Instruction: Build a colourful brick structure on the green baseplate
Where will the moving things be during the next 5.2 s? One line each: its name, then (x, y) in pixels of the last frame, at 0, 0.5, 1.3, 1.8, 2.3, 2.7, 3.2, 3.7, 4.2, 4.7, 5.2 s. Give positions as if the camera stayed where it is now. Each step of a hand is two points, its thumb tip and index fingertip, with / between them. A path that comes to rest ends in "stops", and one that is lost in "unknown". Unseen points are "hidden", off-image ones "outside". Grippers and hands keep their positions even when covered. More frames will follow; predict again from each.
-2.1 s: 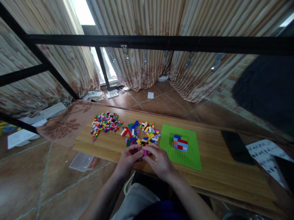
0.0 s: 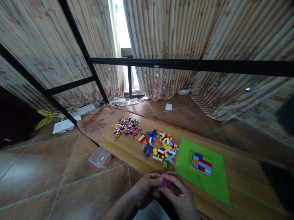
small magenta brick: (164, 183) (165, 191) (163, 173) (158, 163) hidden hidden hidden (166, 176) (154, 154) (170, 169) (207, 176)
left hand: (164, 179)/(164, 184) (169, 187)/(166, 184) (167, 175)/(165, 173) (162, 164)/(161, 162) (166, 180)/(164, 172) (167, 180)/(165, 174) (171, 196)/(171, 188) (169, 175)/(166, 171) (156, 154)/(155, 151) (171, 167)/(168, 163) (189, 170)/(186, 169)
right hand: (162, 188)/(162, 178) (163, 192)/(161, 183) (162, 176)/(159, 171) (162, 172)/(159, 162) (161, 182)/(158, 172) (163, 184)/(160, 174) (168, 195)/(165, 193) (169, 182)/(166, 175) (168, 161)/(164, 157) (170, 170)/(167, 167) (207, 179)/(205, 175)

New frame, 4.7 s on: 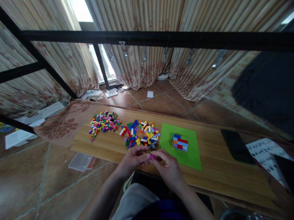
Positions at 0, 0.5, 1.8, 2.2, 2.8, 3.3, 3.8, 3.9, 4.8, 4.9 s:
small magenta brick: (152, 157) (184, 154) (185, 148) stops
left hand: (152, 156)/(150, 151) (169, 154)/(167, 152) (178, 156)/(182, 146) (177, 156)/(181, 145) (177, 159)/(181, 148) (175, 160)/(179, 148) (178, 160)/(180, 149) (181, 157)/(180, 149) (141, 137)/(142, 135) (147, 139)/(147, 134)
right hand: (151, 159)/(149, 157) (184, 157)/(183, 153) (186, 150)/(186, 144) (187, 150)/(187, 147) (188, 147)/(185, 145) (187, 148)/(186, 145) (190, 149)/(189, 146) (190, 151)/(189, 147) (193, 156)/(190, 153) (194, 154)/(191, 150)

